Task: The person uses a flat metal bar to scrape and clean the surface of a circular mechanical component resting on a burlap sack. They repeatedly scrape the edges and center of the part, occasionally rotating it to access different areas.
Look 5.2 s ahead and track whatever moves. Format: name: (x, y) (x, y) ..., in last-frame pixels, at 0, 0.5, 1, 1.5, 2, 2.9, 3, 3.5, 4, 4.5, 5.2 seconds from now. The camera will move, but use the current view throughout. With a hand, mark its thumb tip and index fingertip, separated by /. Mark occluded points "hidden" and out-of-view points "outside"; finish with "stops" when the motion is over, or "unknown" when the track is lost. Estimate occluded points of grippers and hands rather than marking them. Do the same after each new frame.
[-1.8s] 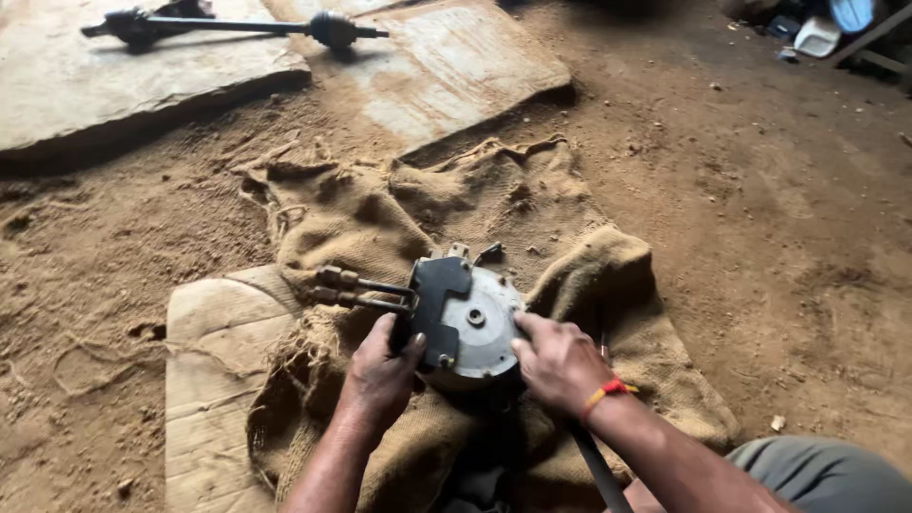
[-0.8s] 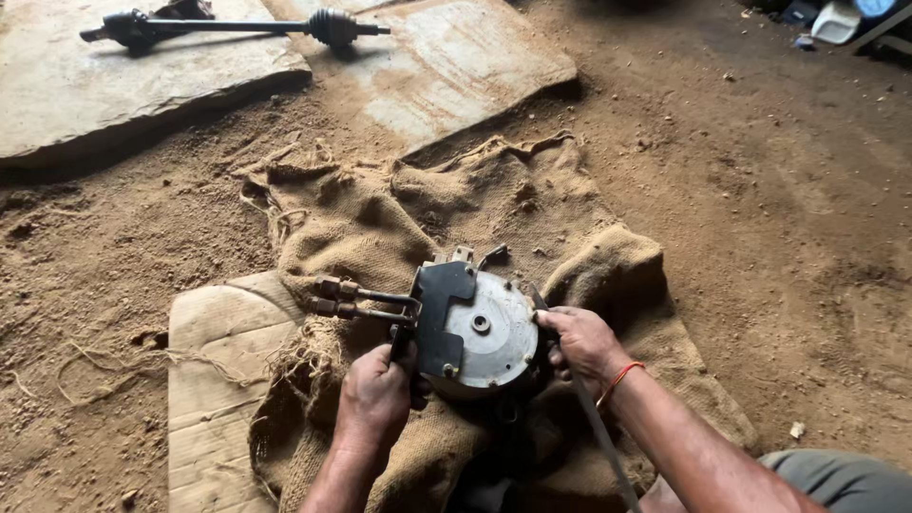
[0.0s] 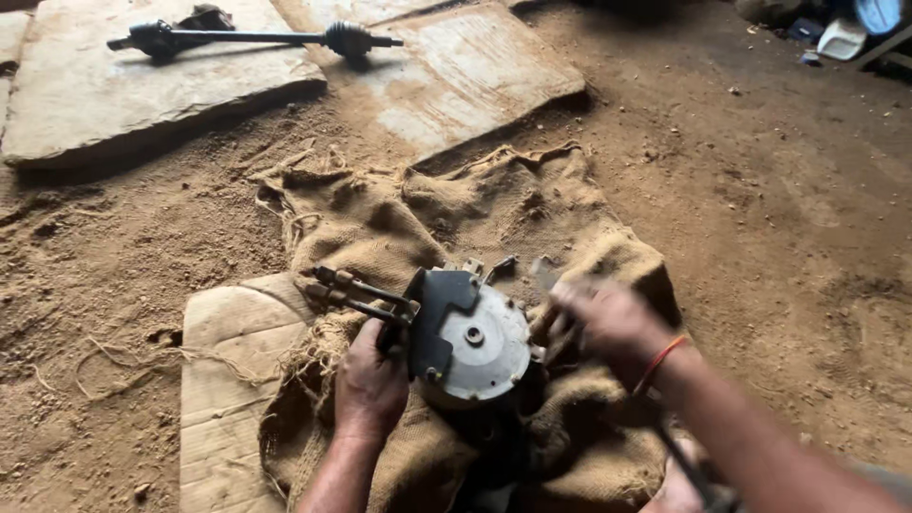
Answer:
flat metal bar: (638, 402) (615, 303) (622, 321) (635, 330) (622, 311) (600, 264) (599, 259) (599, 269) (604, 284) (664, 390) (664, 398)
left hand: (393, 325)/(402, 332) (394, 326)/(384, 335) (395, 330)/(398, 347) (395, 324)/(398, 332) (394, 327)/(397, 344) (458, 376)/(431, 362) (445, 364)/(431, 376) (437, 349)/(425, 335) (442, 351)/(432, 331) (439, 351)/(428, 329) (440, 354)/(426, 339)
right hand: (553, 289)/(552, 299) (542, 295)/(541, 286) (542, 309)/(548, 307) (543, 312)/(549, 308) (541, 312)/(543, 300) (539, 317)/(538, 303) (540, 319)/(542, 308) (538, 321)/(545, 314) (543, 302)/(544, 283) (549, 355)/(536, 319) (546, 366)/(541, 343)

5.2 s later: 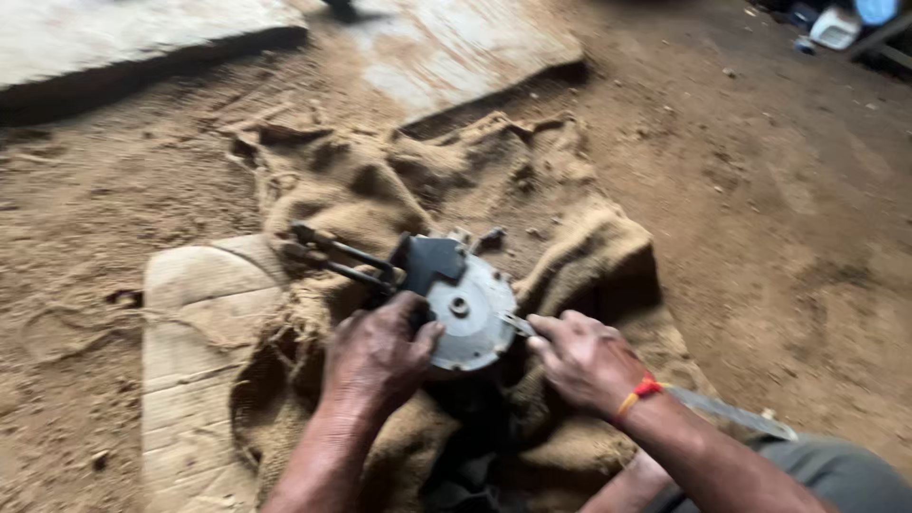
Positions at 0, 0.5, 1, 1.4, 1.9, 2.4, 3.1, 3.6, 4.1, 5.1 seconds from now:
flat metal bar: (656, 386) (685, 404) (656, 404) (643, 397) (634, 389) (644, 391) (662, 352) (641, 357) (635, 349) (622, 359)
right hand: (541, 351)/(536, 328) (540, 357)/(537, 337) (535, 356)/(532, 334) (535, 353)/(536, 341) (528, 349)/(535, 344) (526, 350)/(536, 347) (540, 321)/(529, 309) (525, 307)/(523, 294) (520, 312)/(517, 301) (512, 305)/(509, 292)

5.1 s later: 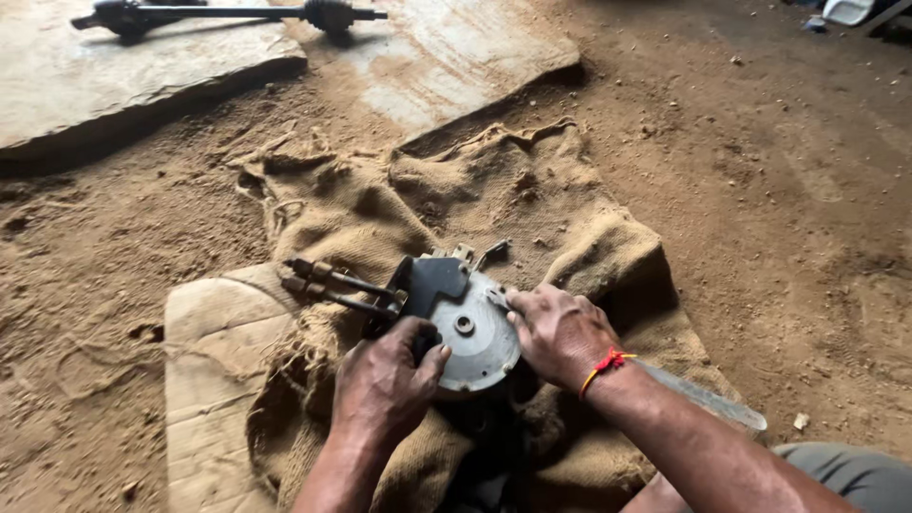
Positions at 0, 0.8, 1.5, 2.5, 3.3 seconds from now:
round metal component with black bracket and pipes: (456, 328) (485, 331) (472, 336) stops
flat metal bar: (633, 365) (631, 364) (633, 356) (649, 275) (627, 282)
left hand: (444, 353)/(430, 336) (479, 318)/(473, 267) (454, 310)/(451, 267) (464, 320)/(453, 267) (459, 312)/(455, 265)
right hand: (514, 317)/(512, 302) (524, 316)/(526, 308) (520, 319)/(524, 311) (528, 283)/(523, 275) (517, 280)/(519, 278)

